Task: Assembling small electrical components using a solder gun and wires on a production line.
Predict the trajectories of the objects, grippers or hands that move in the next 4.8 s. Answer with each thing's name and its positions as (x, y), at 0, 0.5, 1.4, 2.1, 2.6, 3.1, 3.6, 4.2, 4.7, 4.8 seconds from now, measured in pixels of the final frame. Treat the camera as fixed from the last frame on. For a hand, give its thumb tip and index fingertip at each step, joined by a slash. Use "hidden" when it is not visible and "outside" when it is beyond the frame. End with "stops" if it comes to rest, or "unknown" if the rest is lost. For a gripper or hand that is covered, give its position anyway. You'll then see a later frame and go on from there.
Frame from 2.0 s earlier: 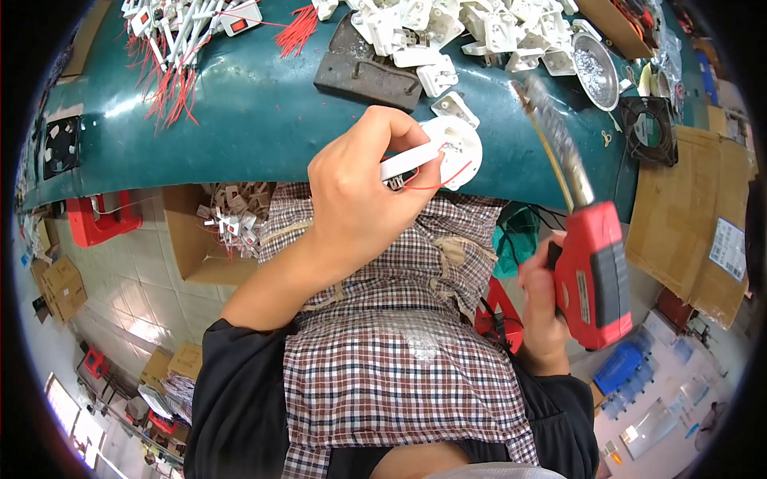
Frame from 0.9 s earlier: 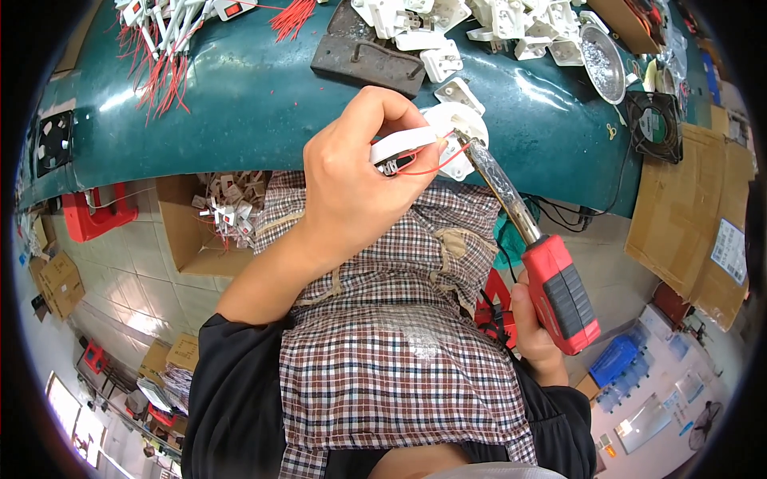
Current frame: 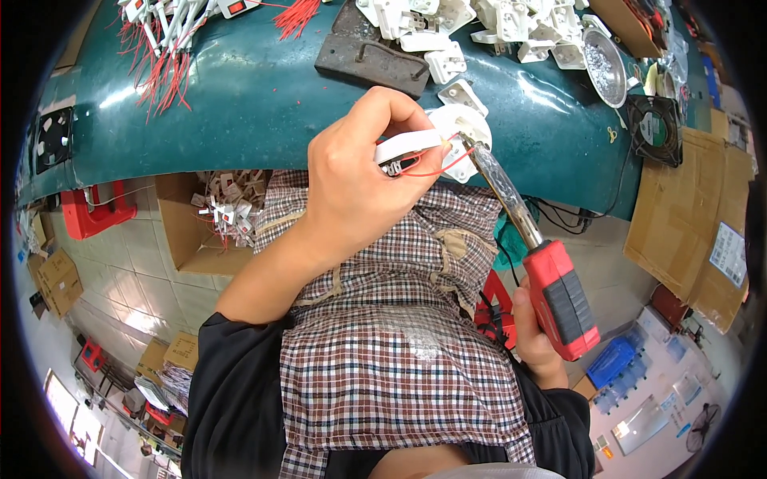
red solder gun: (551, 271) (622, 235) (612, 160) (558, 149) (602, 236) (597, 281) (574, 294) (564, 286) stops
white switch housing with red wires: (407, 148) (407, 146) (422, 139) (407, 116) (408, 113) (412, 117) (418, 110) (417, 122) stops
left hand: (436, 148)/(418, 129) (435, 146)/(414, 128) (437, 155)/(436, 118) (445, 164)/(439, 149) (433, 153)/(428, 150) (436, 156)/(432, 152) (434, 152)/(436, 143) (441, 155)/(443, 144) unknown
right hand: (504, 295)/(518, 279) (533, 243)/(552, 214) (485, 177)/(529, 127) (477, 170)/(525, 146) (533, 253)/(557, 214) (541, 306)/(563, 264) (520, 315)/(530, 299) (515, 312)/(523, 299) stops

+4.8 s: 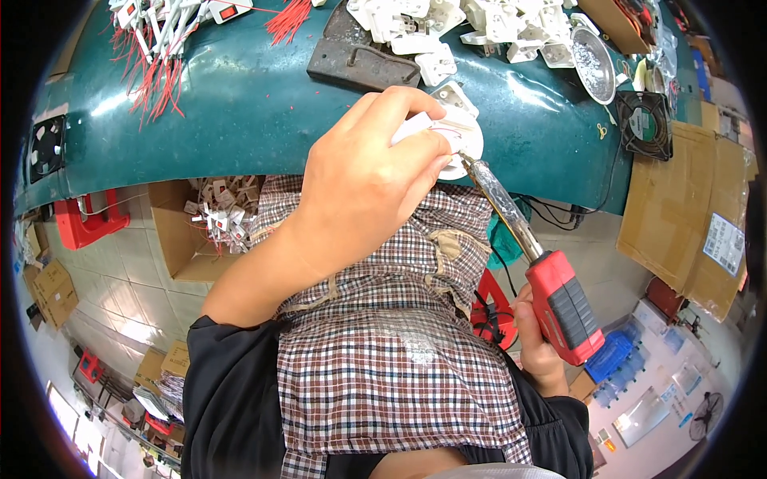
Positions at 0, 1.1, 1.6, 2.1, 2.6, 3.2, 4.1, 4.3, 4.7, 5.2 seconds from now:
red solder gun: (555, 280) (556, 283) (642, 205) (529, 32) (608, 109) (517, 109) (574, 172) (604, 177) (623, 148) (586, 139)
white switch housing with red wires: (411, 125) hidden (410, 124) (409, 123) (408, 125) (164, 224) hidden hidden hidden hidden
white switch housing with red wires: hidden hidden hidden hidden hidden hidden outside outside (461, 122) (459, 130)
white plastic plug base: (457, 141) (457, 141) (457, 141) (457, 141) (465, 145) (186, 221) hidden hidden hidden hidden
white plastic plug base: hidden hidden hidden hidden (532, 110) (456, 148) (462, 154) stops
right hand: (506, 311)/(516, 295) (513, 311)/(528, 298) (588, 202)/(604, 186) (527, 58)/(551, 32) (534, 111)/(571, 96) (468, 151)/(526, 107) (509, 188)/(541, 168) (524, 180)/(565, 148) (518, 151)/(577, 112) (480, 158)/(547, 116)

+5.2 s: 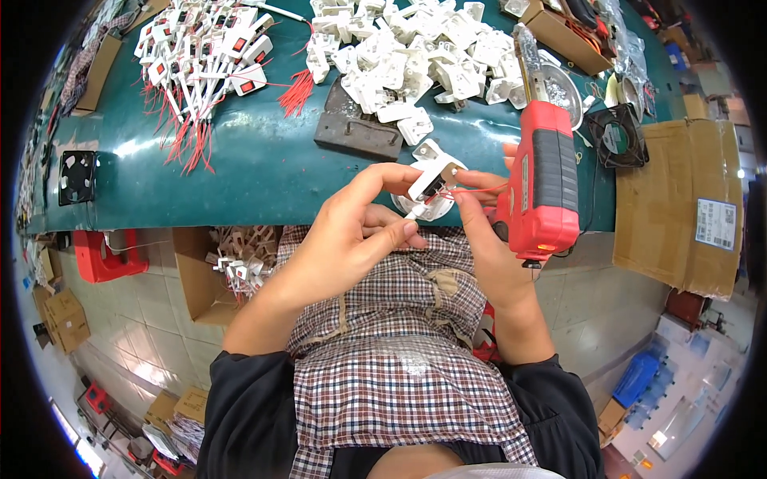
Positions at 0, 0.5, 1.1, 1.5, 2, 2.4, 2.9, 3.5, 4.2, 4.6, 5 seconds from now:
red solder gun: (542, 165) (536, 157) (525, 171) (517, 174) (566, 256) (529, 294) (523, 291) (528, 293) (525, 293) (537, 297) (571, 217)
white switch housing with red wires: (434, 178) (437, 186) (405, 190) (383, 203) (391, 192) (391, 188) (392, 188) (393, 186) (392, 182) stops
left hand: (407, 223)/(415, 175) (403, 226)/(417, 179) (432, 219)/(412, 189) (421, 214)/(402, 190) (412, 192)/(396, 181) (413, 192)/(396, 179) stops
right hand: (455, 199)/(505, 154) (452, 206)/(495, 156) (450, 213)/(487, 170) (446, 215)/(477, 175) (508, 280)/(531, 244) (485, 324)/(494, 306) (482, 321)/(489, 309) (486, 322)/(491, 310) (485, 324)/(490, 316) (491, 325)/(498, 312) (479, 241)/(513, 199)

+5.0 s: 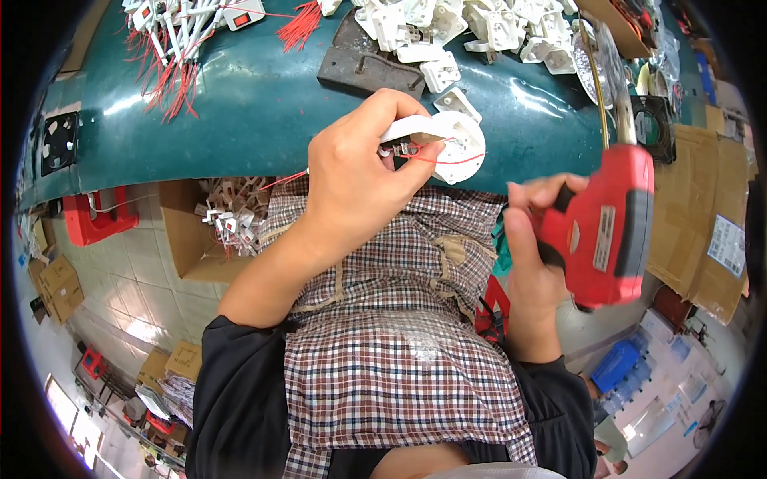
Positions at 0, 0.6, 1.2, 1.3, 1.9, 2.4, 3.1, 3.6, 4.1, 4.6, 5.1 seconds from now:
red solder gun: (609, 206) (596, 167) (537, 160) (537, 165) (597, 282) (554, 288) (558, 289) (554, 285) (564, 292) (646, 176) (560, 42)
white switch housing with red wires: (413, 129) (435, 124) (406, 130) (410, 130) (415, 125) (410, 123) (412, 124) (412, 124) (411, 118) (410, 113) (419, 131)
left hand: (435, 145)/(416, 125) (422, 150)/(450, 103) (432, 165)/(432, 156) stops
right hand: (503, 213)/(549, 173) (480, 179)/(536, 138) (471, 176)/(518, 156) (472, 180)/(514, 158) (540, 304)/(566, 268) (510, 307)/(525, 292) (520, 304)/(535, 291) (519, 302)/(532, 293) (522, 310)/(537, 293) (594, 164)/(619, 151) (560, 71)/(579, 43)

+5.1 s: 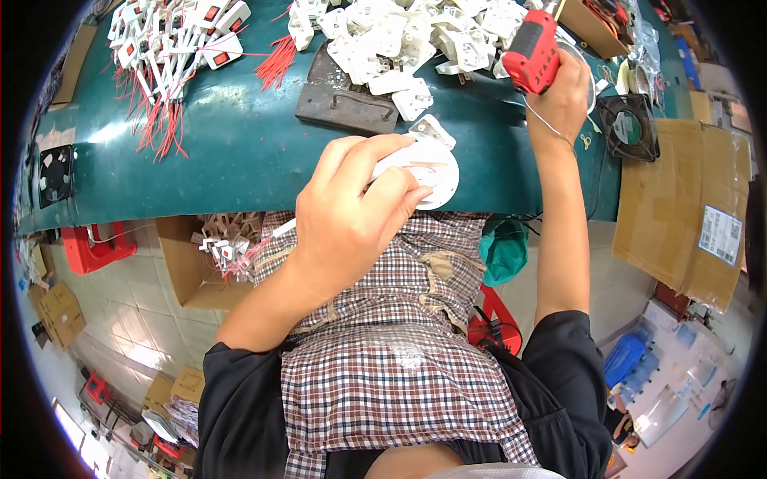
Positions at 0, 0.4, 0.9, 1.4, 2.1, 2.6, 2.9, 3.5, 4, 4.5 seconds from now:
red solder gun: (533, 50) (552, 110) (574, 144) (483, 138) (553, 188) (584, 200) (614, 171) (555, 170) (568, 159) (568, 155)
white switch housing with red wires: (393, 159) (409, 185) (205, 199) hidden hidden hidden hidden hidden hidden hidden
white switch housing with red wires: hidden hidden hidden hidden (168, 34) outside (428, 112) (423, 175) (411, 173) (406, 161)
white plastic plug base: (430, 175) (434, 177) (242, 217) hidden hidden hidden hidden hidden hidden hidden
white plastic plug base: hidden (514, 132) (485, 170) (429, 177) stops
left hand: (414, 188)/(398, 182) (419, 202)/(413, 195) (222, 223)/(209, 222) (181, 217)/(175, 216) (177, 35)/(163, 49) (193, 24)/(217, 12) (380, 157)/(386, 152) (436, 201)/(422, 158) (437, 201)/(418, 167) (430, 181)/(411, 165)
right hand: (535, 80)/(552, 49) (522, 132)/(557, 113) (494, 163)/(536, 137) (448, 172)/(487, 138) (493, 206)/(535, 188) (515, 204)/(542, 182) (493, 169)/(548, 131) (458, 181)/(495, 154) (473, 182)/(508, 143) (472, 184)/(511, 144)

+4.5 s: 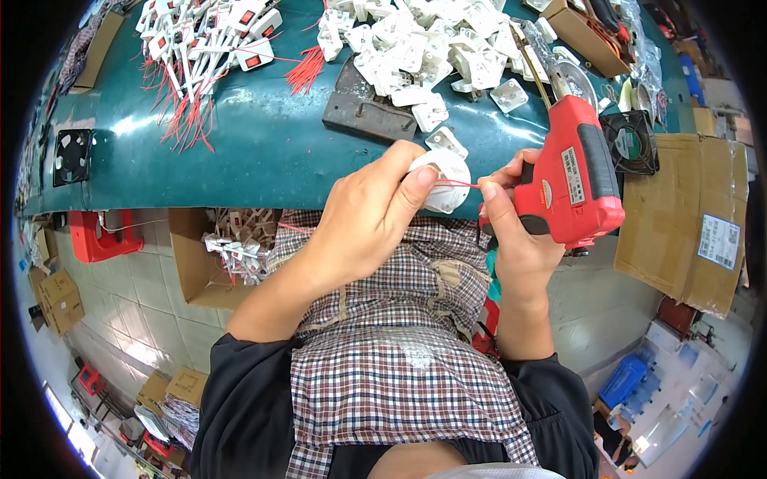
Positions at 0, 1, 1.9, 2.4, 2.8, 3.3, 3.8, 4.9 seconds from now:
red solder gun: (569, 164) (581, 229) (532, 287) (535, 287) (536, 287) (541, 292) (559, 274) (551, 190)
white switch housing with red wires: (424, 166) (403, 190) (408, 185) (410, 183) (409, 182) (408, 181) (408, 179) (405, 152)
left hand: (446, 185)/(428, 172) (420, 190)/(409, 176) (426, 179)/(414, 173) (425, 190)/(414, 172) (427, 180)/(414, 170) (426, 182)/(413, 172) (426, 181)/(414, 170) (409, 176)/(432, 145)
right hand: (483, 190)/(519, 154) (512, 246)/(536, 215) (486, 316)/(493, 303) (490, 319)/(497, 306) (490, 320)/(497, 303) (493, 322)/(499, 306) (500, 295)/(507, 285) (462, 201)/(487, 178)

